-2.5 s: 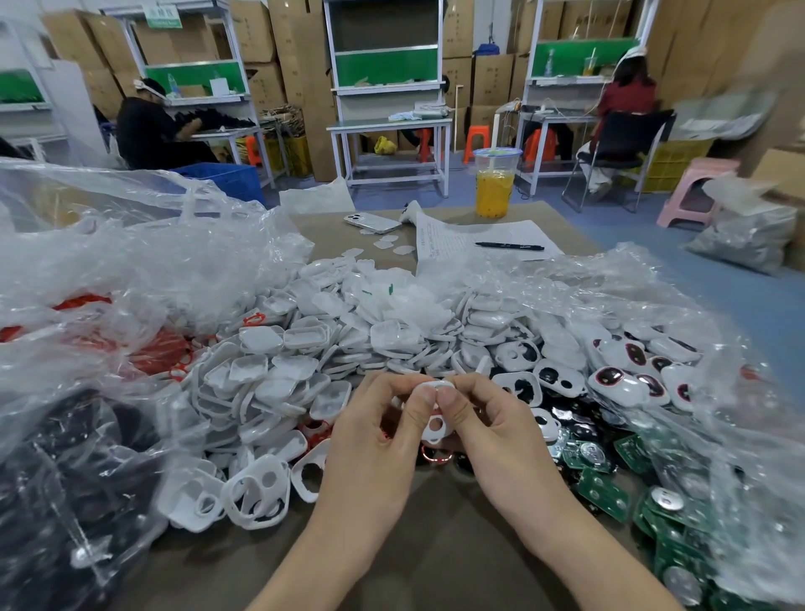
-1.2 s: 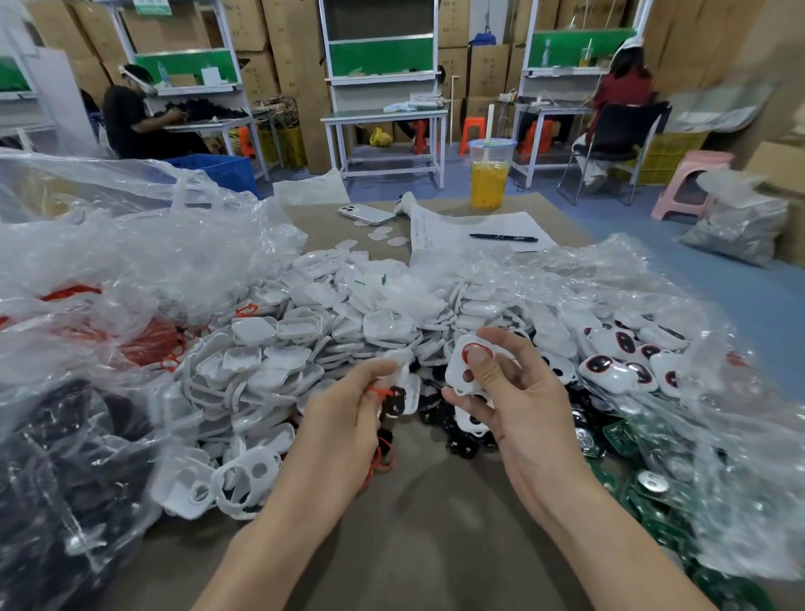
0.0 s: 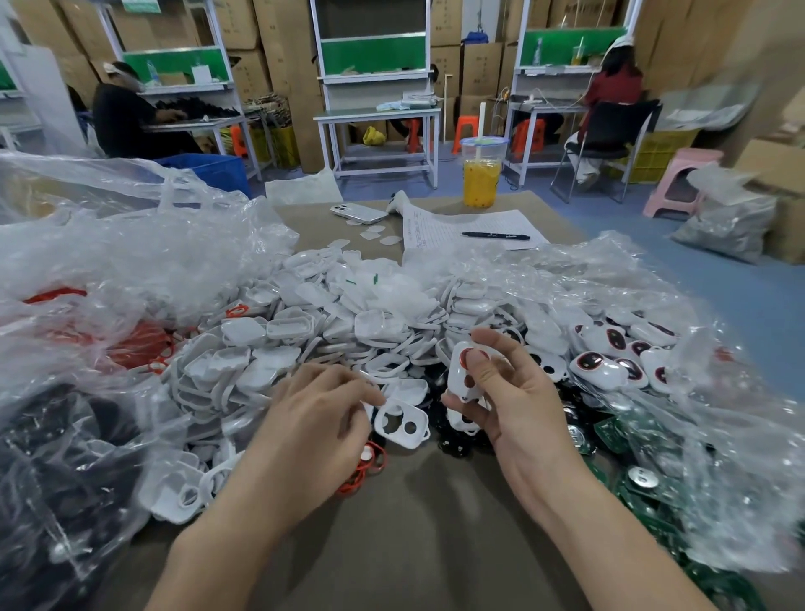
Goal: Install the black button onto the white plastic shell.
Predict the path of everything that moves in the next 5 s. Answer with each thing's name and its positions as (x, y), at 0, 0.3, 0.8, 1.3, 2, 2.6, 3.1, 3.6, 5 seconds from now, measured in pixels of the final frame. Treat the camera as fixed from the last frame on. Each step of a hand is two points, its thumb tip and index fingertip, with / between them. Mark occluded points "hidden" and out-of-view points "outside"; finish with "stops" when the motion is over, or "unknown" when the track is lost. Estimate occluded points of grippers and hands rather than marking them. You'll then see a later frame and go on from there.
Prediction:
white plastic shell: (469, 372) (469, 367) (455, 367) (453, 386) (442, 396) (439, 415) (442, 425) (442, 424) (432, 385)
red rubber ring: (470, 359) (470, 356) (458, 356) (457, 373) (448, 399) (446, 408) (444, 415) (444, 414) hidden
black button: hidden hidden hidden (401, 382) (408, 379) (409, 377) (409, 375) (411, 376) (423, 383)
left hand: (358, 405)/(384, 402) (388, 436)/(384, 430) (383, 427)/(370, 434) (391, 389)/(403, 374) (401, 379)/(405, 371) (408, 370)/(411, 378) (391, 357)/(414, 398) (394, 368)/(413, 387) (417, 384)/(417, 384)
right hand: (463, 352)/(464, 336) (454, 358)/(465, 329) (449, 366)/(453, 336) (445, 380)/(449, 354) (405, 386)/(399, 374) (416, 373)/(409, 390) (426, 366)/(418, 399) (427, 365)/(415, 398) (434, 381)/(419, 351)

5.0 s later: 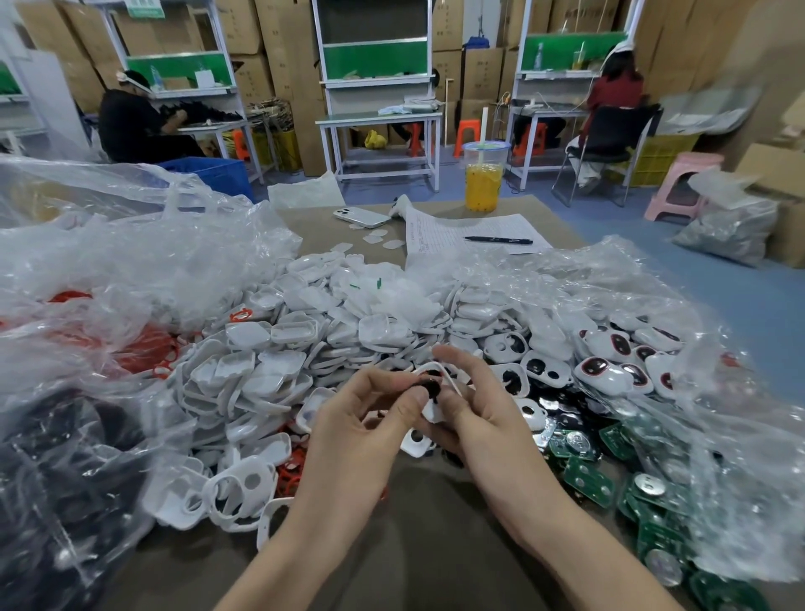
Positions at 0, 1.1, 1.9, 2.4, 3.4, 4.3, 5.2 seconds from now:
white plastic shell: (438, 391) (420, 385) (423, 392) (423, 392) (429, 396) (527, 358) (543, 368)
black button: (429, 389) hidden (419, 387) (418, 388) hidden (532, 347) (553, 360)
left hand: (423, 390)/(423, 390) (409, 387)/(405, 377) (410, 401)/(399, 402) (416, 398)/(396, 411) (405, 394)/(399, 400) (487, 467)/(494, 448) (486, 477)/(500, 461)
right hand: (439, 386)/(424, 357) (417, 392)/(432, 392) (430, 399)/(445, 412) (432, 400)/(444, 412) (425, 398)/(428, 380) (512, 344)/(502, 340) (541, 346)/(539, 336)

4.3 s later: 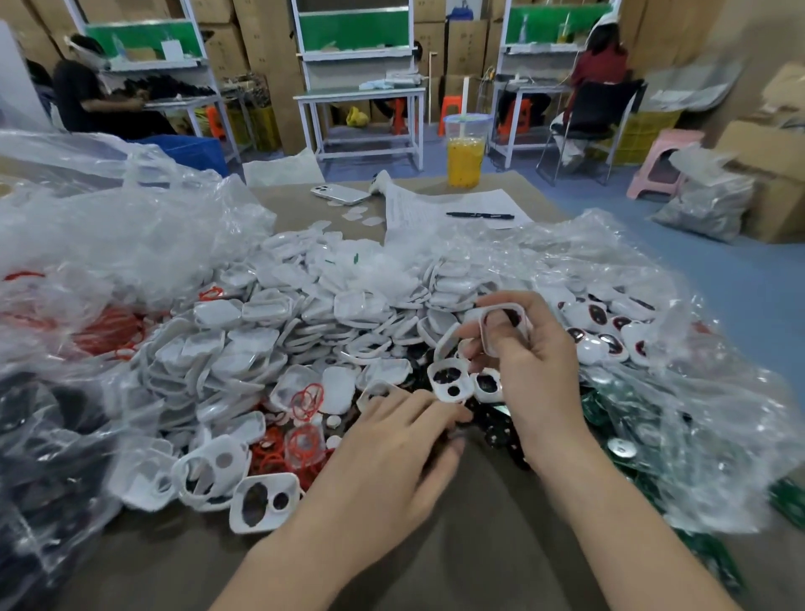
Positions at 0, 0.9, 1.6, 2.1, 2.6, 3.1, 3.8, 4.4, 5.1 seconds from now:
white plastic shell: (503, 329) (520, 339) (440, 377) (437, 380) (437, 366) (445, 355) (419, 364) (409, 372) (404, 370)
black button: (508, 317) (530, 330) (449, 366) (448, 368) (448, 354) (454, 343) (430, 355) (418, 363) (414, 362)
left hand: (463, 438)/(471, 419) (462, 448)/(477, 432) (350, 455)/(339, 427) (325, 435)/(342, 428) (357, 408)/(357, 419) (406, 363)/(426, 352) (406, 367)/(406, 375) (399, 374)/(398, 346) (403, 375)/(407, 348)
right hand: (489, 315)/(477, 310) (518, 317)/(516, 307) (423, 356)/(416, 355) (424, 355)/(420, 352) (426, 343)/(412, 337) (445, 332)/(430, 323) (430, 349)/(412, 341) (416, 359)/(395, 358) (413, 358)/(392, 358)

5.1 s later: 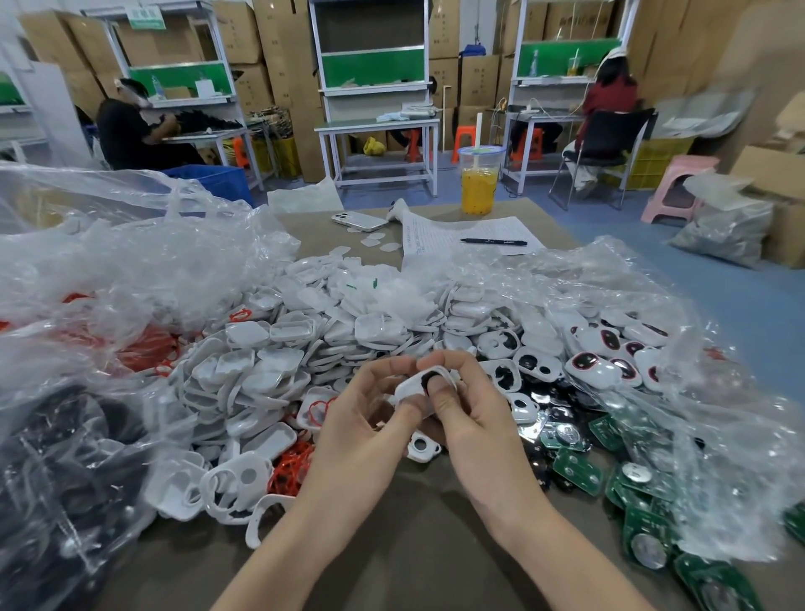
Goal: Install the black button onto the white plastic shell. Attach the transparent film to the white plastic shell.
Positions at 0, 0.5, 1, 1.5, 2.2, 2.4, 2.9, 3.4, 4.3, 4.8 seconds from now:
white plastic shell: (423, 389) (417, 387) (418, 395) (426, 484) (429, 497) stops
black button: (431, 382) (427, 382) (430, 393) (434, 436) (440, 497) stops
left hand: (421, 393)/(425, 368) (414, 391)/(418, 376) (410, 391)/(424, 372) (420, 468)/(418, 465) (421, 475)/(430, 471) (392, 443)/(401, 450) (381, 446)/(389, 436) (422, 297)/(417, 266) (380, 278)/(373, 284) (412, 372)/(416, 320)
right hand: (431, 378)/(412, 377) (425, 375)/(408, 369) (427, 378)/(417, 368) (430, 458)/(421, 463) (475, 420)/(455, 418) (521, 404)/(502, 385) (492, 416)/(489, 385) (475, 366)/(469, 342) (483, 361)/(468, 339) (430, 360)/(429, 319)

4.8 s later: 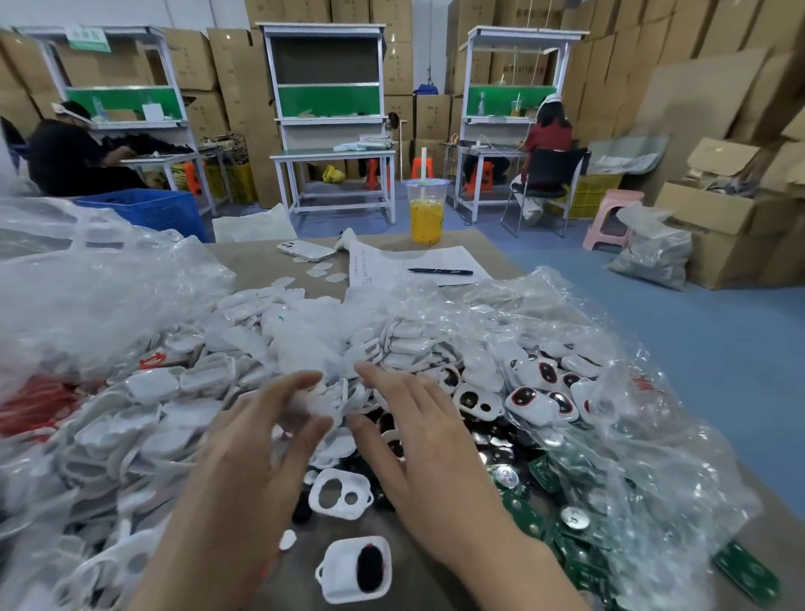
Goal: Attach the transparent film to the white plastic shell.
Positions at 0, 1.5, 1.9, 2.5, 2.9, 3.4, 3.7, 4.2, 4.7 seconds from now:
transparent film: (302, 406) (329, 443) (329, 441) (328, 441) (324, 447) (329, 442) (328, 441) (321, 437) (322, 432)
left hand: (332, 429)/(334, 370) (308, 435)/(319, 431) (312, 437)/(319, 418) (306, 438)/(314, 407) (303, 436)/(314, 407) (322, 450)/(320, 405) (321, 454)/(325, 406) (318, 440)/(322, 465) (308, 427)/(306, 472)
right hand: (355, 412)/(357, 364) (348, 423)/(339, 425) (348, 428)/(338, 414) (349, 430)/(333, 407) (338, 430)/(332, 434) (336, 425)/(328, 439) (334, 423)/(329, 446) (341, 415)/(328, 439) (350, 410)/(319, 436)

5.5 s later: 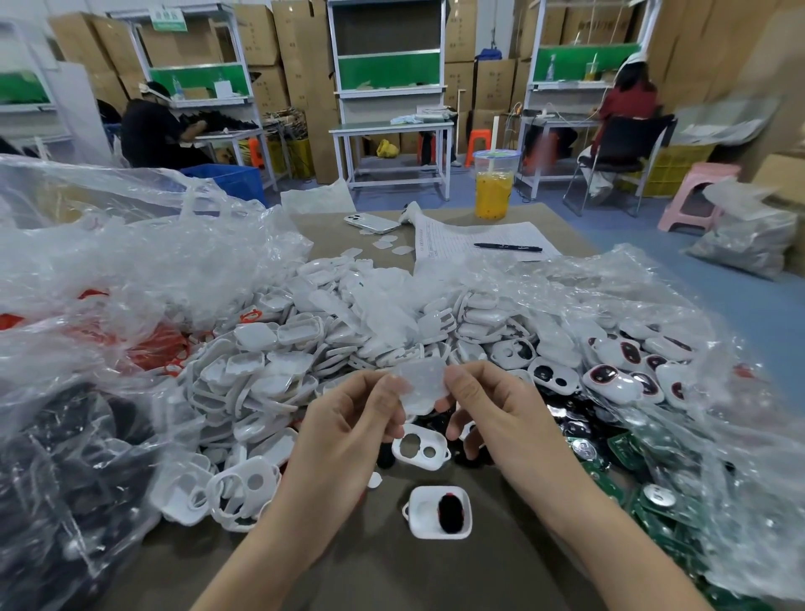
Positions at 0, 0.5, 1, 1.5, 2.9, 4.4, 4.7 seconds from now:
left hand: (395, 373)/(409, 406) (393, 376)/(410, 402) (401, 381)/(418, 409) (397, 379)/(413, 406) (431, 429)/(429, 403) (419, 400)/(422, 413) (422, 402)/(428, 422)
right hand: (449, 368)/(437, 394) (451, 368)/(434, 394) (448, 369)/(437, 389) (448, 375)/(432, 367) (446, 375)/(434, 372) (430, 387)/(423, 404) (428, 388)/(416, 406)

